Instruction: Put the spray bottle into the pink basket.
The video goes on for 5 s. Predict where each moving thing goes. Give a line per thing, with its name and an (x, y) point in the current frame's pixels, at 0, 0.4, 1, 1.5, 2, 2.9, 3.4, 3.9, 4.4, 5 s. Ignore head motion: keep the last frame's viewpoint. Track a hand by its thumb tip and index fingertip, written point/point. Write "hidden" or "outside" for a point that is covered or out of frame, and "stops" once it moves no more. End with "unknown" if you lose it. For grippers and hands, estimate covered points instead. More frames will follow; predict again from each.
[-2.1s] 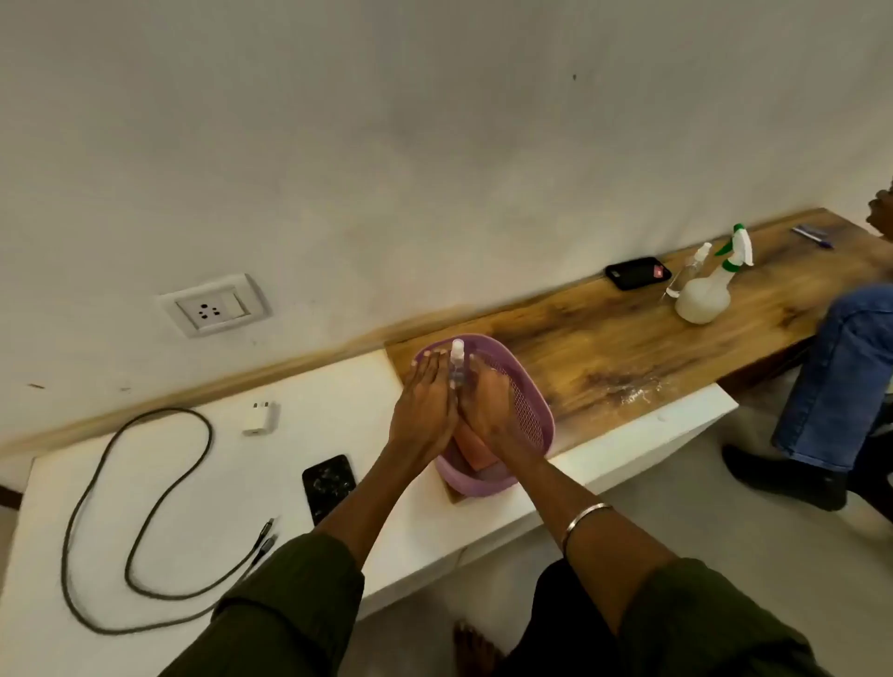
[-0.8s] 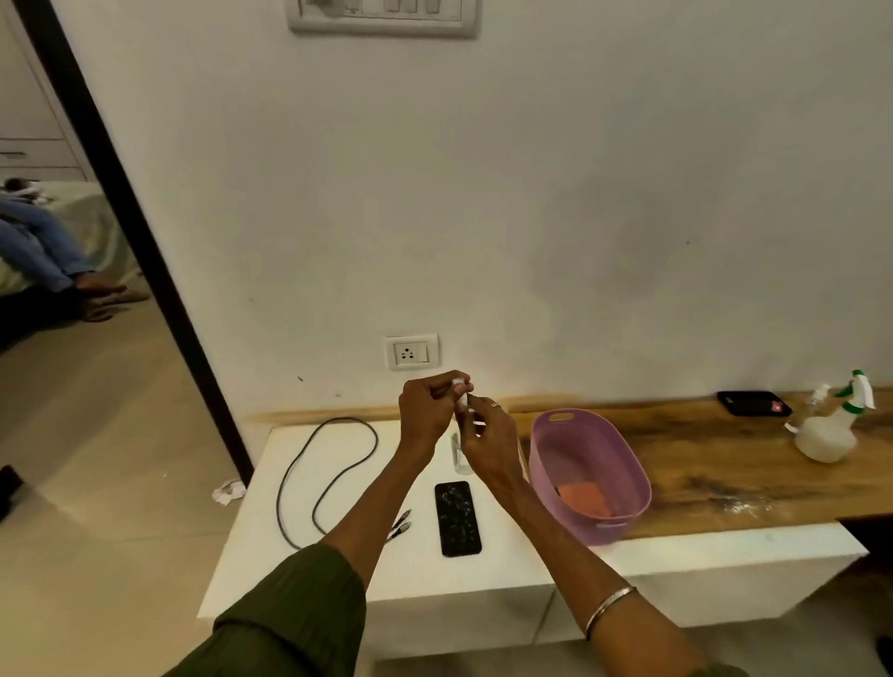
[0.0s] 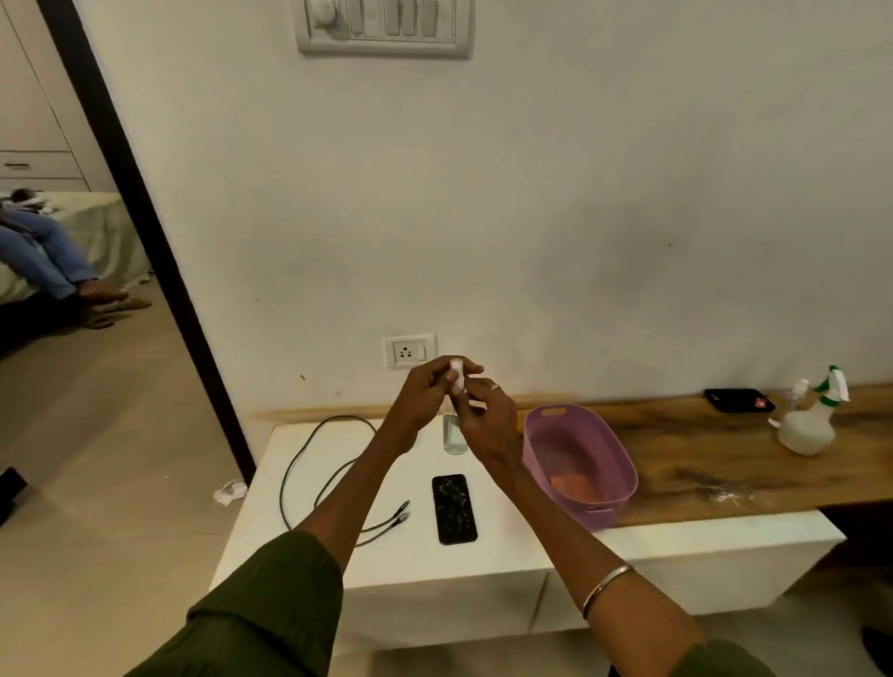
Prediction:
small clear spray bottle: (455, 413) (456, 412) (459, 429) (450, 427) (447, 441) (476, 463) (482, 467) (492, 483) (507, 480) (520, 509)
clear bottle cap: (456, 366) (451, 369) (455, 382) (451, 384) (425, 351) (416, 492) hidden hidden hidden hidden
left hand: (454, 370)/(472, 370) (465, 372)/(456, 361) (465, 385)/(455, 380) (451, 386)/(464, 368) (435, 354)/(436, 350) (408, 490)/(393, 473) (457, 511)/(437, 465) (451, 544)/(437, 472) stops
right hand: (457, 386)/(451, 383) (452, 386)/(454, 377) (452, 402)/(455, 390) (449, 402)/(449, 393) (446, 420)/(453, 410) (475, 449)/(478, 436) (476, 438)/(486, 416) (471, 478)/(480, 454) (486, 476)/(501, 451) (496, 501)/(517, 481)

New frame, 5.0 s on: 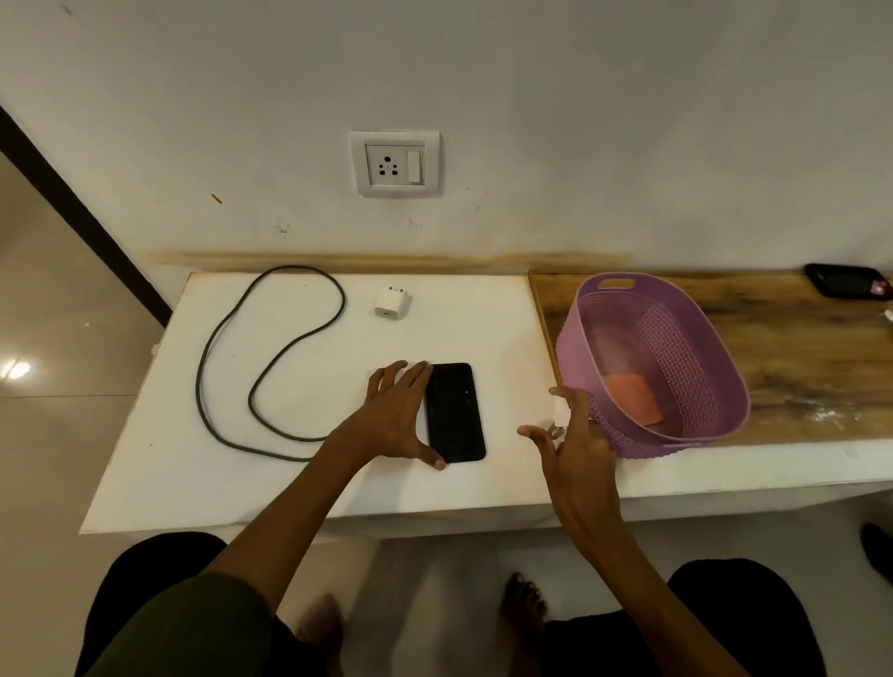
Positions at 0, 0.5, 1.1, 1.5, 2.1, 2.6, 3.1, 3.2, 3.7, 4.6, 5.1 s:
small clear spray bottle: (560, 433) (539, 400) (496, 347) (444, 345) (429, 350) (446, 340) (443, 354) (443, 353) (441, 356) (434, 350) (526, 263)
clear bottle cap: hidden hidden (385, 302) (417, 291) (412, 295) (437, 285) (436, 306) (438, 302) (435, 308) (435, 298) (556, 211)
left hand: (449, 462)/(427, 362) (383, 386)/(394, 364) (380, 301)/(391, 288) (421, 299)/(418, 278) (416, 300)/(418, 288) (435, 285)/(444, 275) (431, 298)/(447, 297) (432, 296)/(450, 294) (435, 294)/(446, 285) (433, 290)/(446, 289) (433, 333)/(432, 313)
right hand: (522, 418)/(556, 388) (522, 378)/(543, 353) (478, 332)/(498, 301) (420, 341)/(434, 315) (406, 331)/(413, 320) (434, 310)/(428, 318) (432, 320)/(428, 329) (433, 320)/(428, 329) (427, 316)/(429, 343) (428, 315)/(425, 328) (529, 238)/(530, 228)

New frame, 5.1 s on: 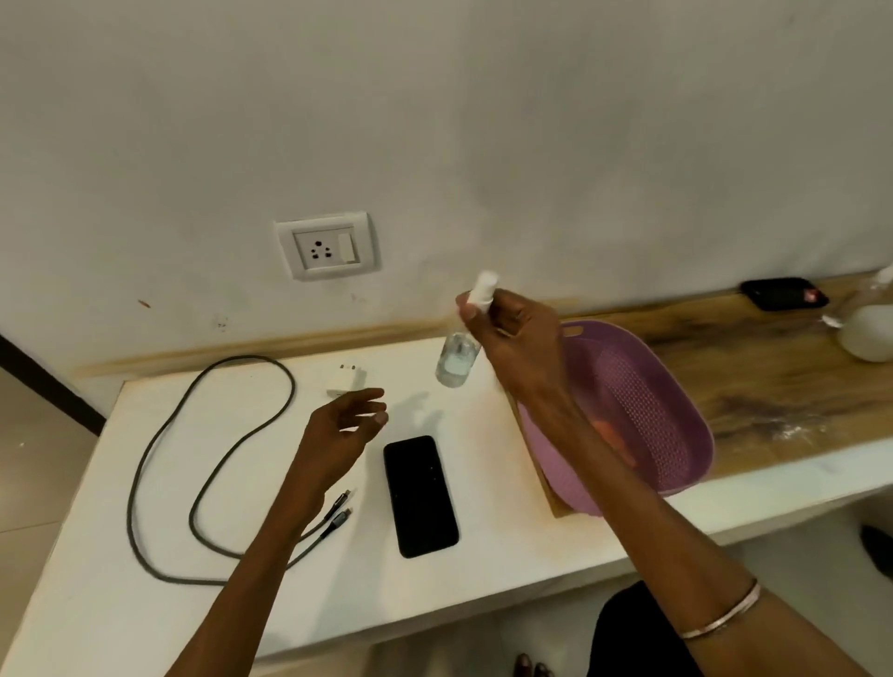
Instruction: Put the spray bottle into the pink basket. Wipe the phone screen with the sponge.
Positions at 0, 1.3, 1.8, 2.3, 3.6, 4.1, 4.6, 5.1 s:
small clear spray bottle: (466, 334) (581, 372) stops
clear bottle cap: (487, 281) (597, 338) stops
orange sponge: (611, 441) (611, 441) (593, 433) (613, 372) (397, 462) (427, 450) (419, 468) (407, 494)
left hand: (386, 413)/(384, 392) (423, 566)/(395, 420) (422, 564)/(395, 418) (424, 561)/(388, 421) (424, 556)/(380, 420) (425, 553)/(385, 424) stops
right hand: (465, 309)/(465, 298) (595, 376)/(597, 362) (607, 422)/(610, 411) (606, 376)/(615, 369) (394, 467)/(388, 457) (426, 467)/(426, 445) (436, 479)/(409, 450) (404, 526)/(396, 484)

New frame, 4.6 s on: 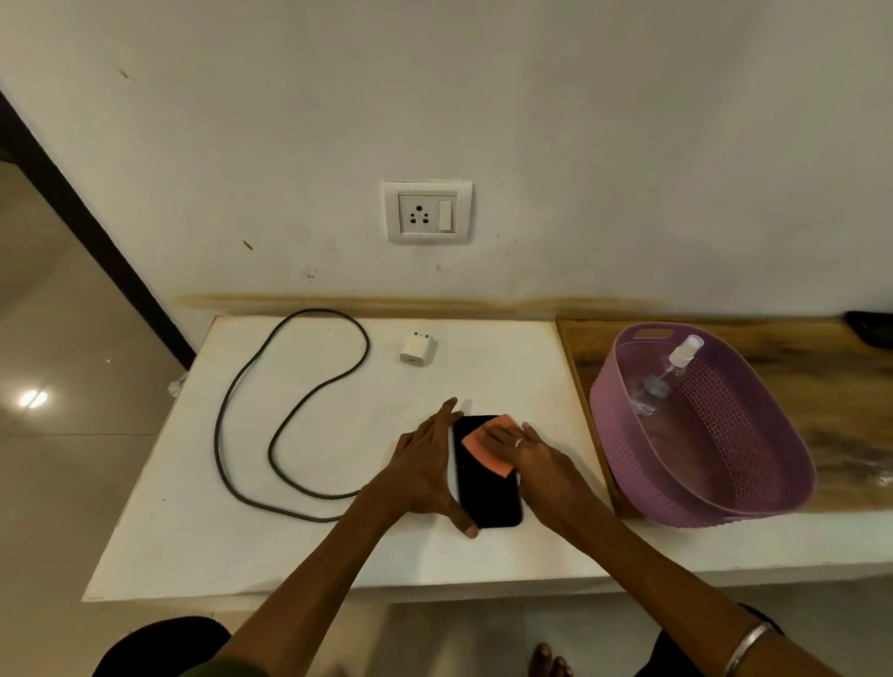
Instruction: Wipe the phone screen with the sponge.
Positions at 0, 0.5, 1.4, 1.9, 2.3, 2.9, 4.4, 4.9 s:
orange sponge: (493, 444) (470, 468) (503, 462) (482, 485) (479, 497) (486, 504) (530, 525) (513, 434)
right hand: (507, 457)/(476, 426) (462, 498)/(456, 456) (500, 504)/(489, 440) (491, 503)/(475, 455) (486, 534)/(461, 477) (488, 525)/(472, 468) (542, 568)/(541, 497) (508, 457)/(514, 426)

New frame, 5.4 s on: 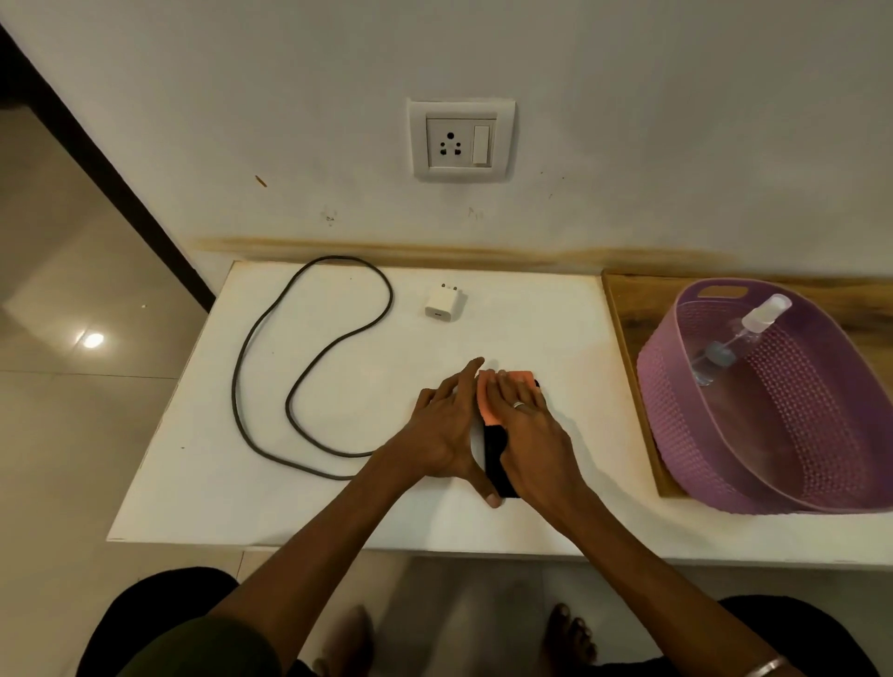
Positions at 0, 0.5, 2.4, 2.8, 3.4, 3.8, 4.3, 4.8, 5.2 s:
orange sponge: (504, 395) (499, 436) hidden hidden (514, 426) (505, 450) (535, 444) (544, 459) (531, 471)
right hand: (481, 417)/(512, 386) (494, 467)/(493, 422) unknown

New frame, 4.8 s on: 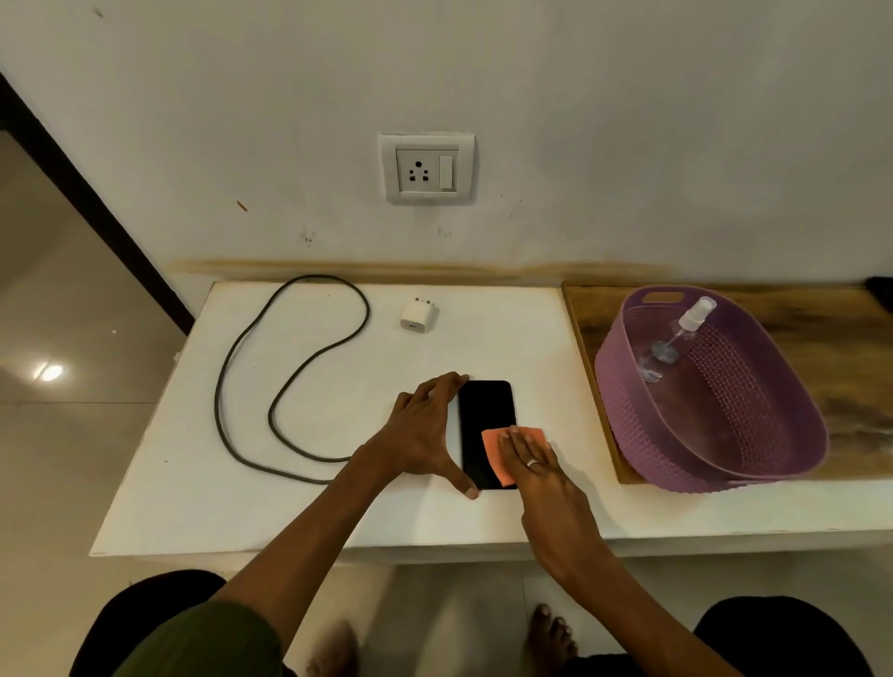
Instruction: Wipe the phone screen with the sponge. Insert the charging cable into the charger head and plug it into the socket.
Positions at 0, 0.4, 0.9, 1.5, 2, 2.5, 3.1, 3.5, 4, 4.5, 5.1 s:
orange sponge: (513, 454) (502, 465) (493, 497) (513, 425) (546, 349) (717, 376) (684, 420) (694, 428) stops
white charger head: (417, 314) (417, 314) (417, 314) (417, 314) (417, 314) (417, 314) (417, 314) (417, 314) (417, 314) (414, 318) (484, 344)
left hand: (480, 491)/(463, 376) (479, 490)/(462, 375) (474, 488)/(462, 374) (479, 490)/(464, 378) (478, 493)/(464, 375) (476, 494)/(463, 359) (479, 473)/(460, 345) (426, 358)/(428, 344) (398, 388)/(388, 391) (408, 419)/(404, 411) (396, 382)/(401, 380)
right hand: (507, 488)/(508, 429) (510, 502)/(493, 437) (503, 536)/(485, 467) (502, 463)/(495, 410) (559, 370)/(539, 333) (751, 388)/(712, 368) (679, 417)/(682, 403) (740, 366)/(712, 363) (516, 299)/(490, 285) (444, 332)/(408, 309) (486, 364)/(490, 331)

